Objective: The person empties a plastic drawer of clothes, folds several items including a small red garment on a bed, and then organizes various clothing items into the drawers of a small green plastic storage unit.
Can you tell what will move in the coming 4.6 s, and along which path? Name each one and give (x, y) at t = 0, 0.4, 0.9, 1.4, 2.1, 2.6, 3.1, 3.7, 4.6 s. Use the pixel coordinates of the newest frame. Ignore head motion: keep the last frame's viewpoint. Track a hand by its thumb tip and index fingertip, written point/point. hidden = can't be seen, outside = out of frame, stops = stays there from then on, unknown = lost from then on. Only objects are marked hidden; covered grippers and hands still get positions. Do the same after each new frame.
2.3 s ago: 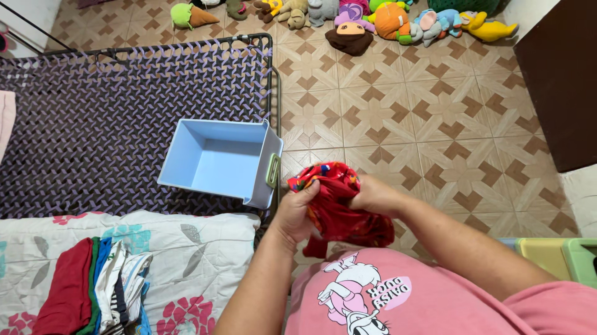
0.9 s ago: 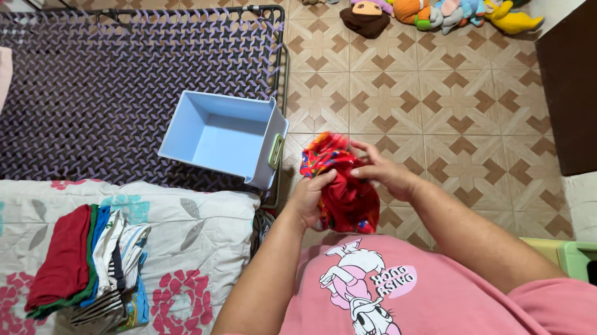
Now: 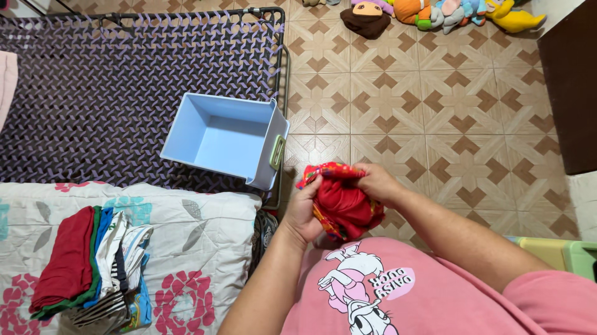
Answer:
small red dinosaur-print shirt: (341, 198) (342, 198) (333, 192) (344, 184) (347, 159) (362, 145) (345, 164) (343, 187) (338, 162)
left hand: (323, 180)/(340, 175) (325, 184)/(337, 180) (303, 162)/(334, 157) (305, 188)/(303, 188) (316, 127)/(323, 118) (288, 169)/(292, 157) (313, 165)/(306, 153) (340, 162)/(345, 164) (257, 180)/(254, 178)
right hand: (347, 179)/(338, 172) (348, 177)/(341, 170) (347, 174)/(336, 165) (366, 138)/(355, 142) (356, 138)/(346, 131) (457, 68)/(455, 61) (398, 131)/(399, 120) (364, 160)/(360, 158) (496, 105)/(500, 96)

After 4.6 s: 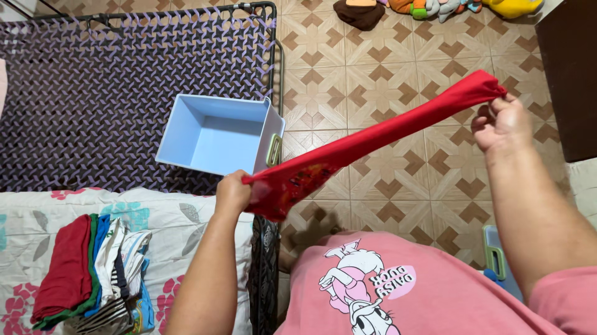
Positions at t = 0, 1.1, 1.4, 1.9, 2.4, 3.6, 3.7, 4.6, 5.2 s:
small red dinosaur-print shirt: (334, 160) (348, 176) (343, 169) (329, 190) (336, 190) (340, 193) (338, 193) (346, 186) (337, 192)
left hand: (253, 182)/(250, 180) (323, 166)/(330, 156) (336, 184)/(336, 177) (324, 179)/(330, 167) (323, 184)/(329, 174) (321, 175)/(339, 171) (320, 173)/(335, 168) (344, 194)/(346, 184) (332, 192)/(330, 176)
right hand: (493, 97)/(497, 87) (343, 154)/(345, 150) (353, 142)/(344, 141) (341, 164)/(336, 158) (340, 173)/(334, 167) (342, 173)/(328, 172) (339, 180)/(330, 171) (352, 177)/(346, 168) (342, 170)/(336, 161)

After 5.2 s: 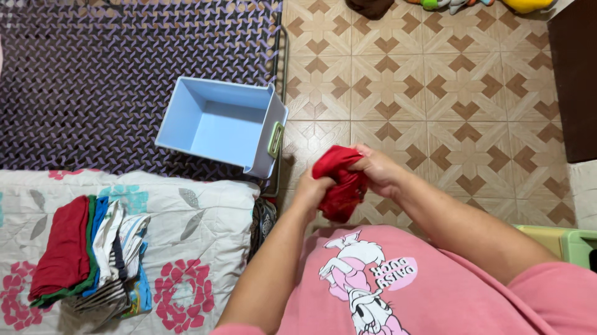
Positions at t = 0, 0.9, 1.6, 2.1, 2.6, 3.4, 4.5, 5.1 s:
small red dinosaur-print shirt: (340, 183) (342, 183) (323, 163) (338, 167) (347, 156) (329, 121) (122, 177) (146, 244)
left hand: (336, 183)/(334, 166) (326, 158)/(341, 153) (290, 166)/(295, 164) (339, 143)/(349, 142) (298, 161)/(298, 164) (302, 135)/(283, 111) (37, 219)/(42, 206) (193, 296)/(184, 281)
right hand: (346, 161)/(341, 151) (346, 153)/(335, 147) (424, 98)/(426, 98) (337, 126)/(322, 123) (380, 149)/(374, 139) (372, 73)/(371, 55) (207, 149)/(211, 158) (153, 327)/(133, 318)

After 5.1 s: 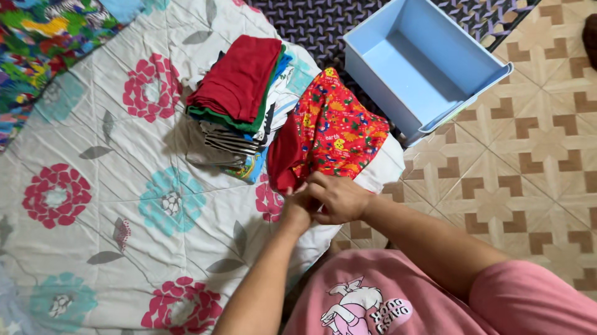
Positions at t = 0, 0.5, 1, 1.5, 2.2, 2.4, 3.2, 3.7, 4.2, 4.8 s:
small red dinosaur-print shirt: (331, 135) (330, 145) (326, 139) (293, 116) (290, 92) (266, 57) (321, 171) (326, 174) (310, 165) (294, 162)
left hand: (318, 206)/(320, 187) (318, 225)/(314, 222) (303, 202)/(301, 203) (214, 159)/(217, 152) (136, 140)/(145, 132) (33, 121)/(50, 121) (279, 240)/(272, 242) (285, 256)/(278, 257) (271, 213)/(269, 211) (280, 213)/(278, 210)
right hand: (315, 215)/(305, 195) (414, 136)/(414, 136) (365, 170)/(345, 146) (402, 58)/(397, 60) outside outside (387, 132)/(394, 135) (393, 138)/(403, 138) (254, 178)/(246, 172) (223, 163)/(213, 147)

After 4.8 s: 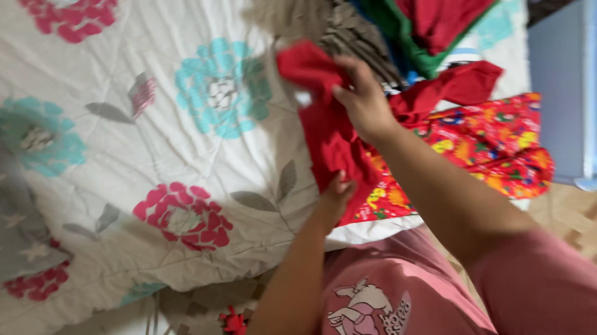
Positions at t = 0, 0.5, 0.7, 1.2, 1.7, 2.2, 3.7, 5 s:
small red dinosaur-print shirt: (420, 141) (425, 164) (430, 162) (426, 159) (430, 157) (439, 160) (434, 173) (423, 178)
left hand: (351, 184)/(341, 173) (335, 160)/(343, 174) (336, 173)/(334, 174) (336, 184)/(338, 186) (345, 209)/(341, 210) (341, 158)/(320, 146) (369, 198)/(349, 179) (313, 163)/(308, 164)
right hand: (334, 90)/(336, 60) (467, 187)/(470, 173) (483, 191)/(501, 177) (497, 188)/(504, 188) (508, 192)/(525, 185) (519, 140)/(526, 117) (506, 90)/(500, 79) (511, 159)/(528, 150)

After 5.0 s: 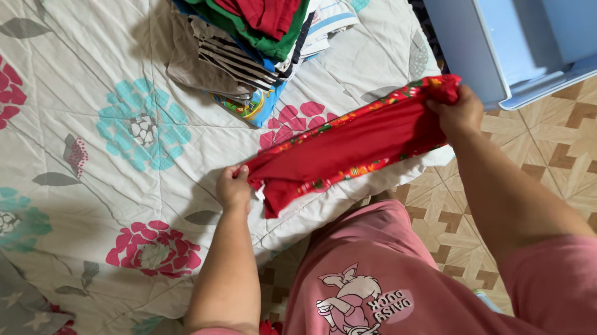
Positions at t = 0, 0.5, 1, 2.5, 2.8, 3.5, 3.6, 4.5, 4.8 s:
small red dinosaur-print shirt: (350, 147) (350, 146) (295, 164) (449, 58) (508, 64) outside outside outside outside
left hand: (246, 165)/(244, 167) (347, 196)/(344, 164) (261, 172)/(272, 162) (382, 86)/(395, 83) (497, 60)/(486, 50) (500, 16)/(468, 16) (508, 20)/(475, 17) outside (309, 2)/outside
right hand: (426, 102)/(440, 88) (428, 113)/(425, 96) (320, 175)/(316, 159) (408, 147)/(398, 136) (533, 69)/(473, 69) outside outside outside (446, 23)/(441, 6)

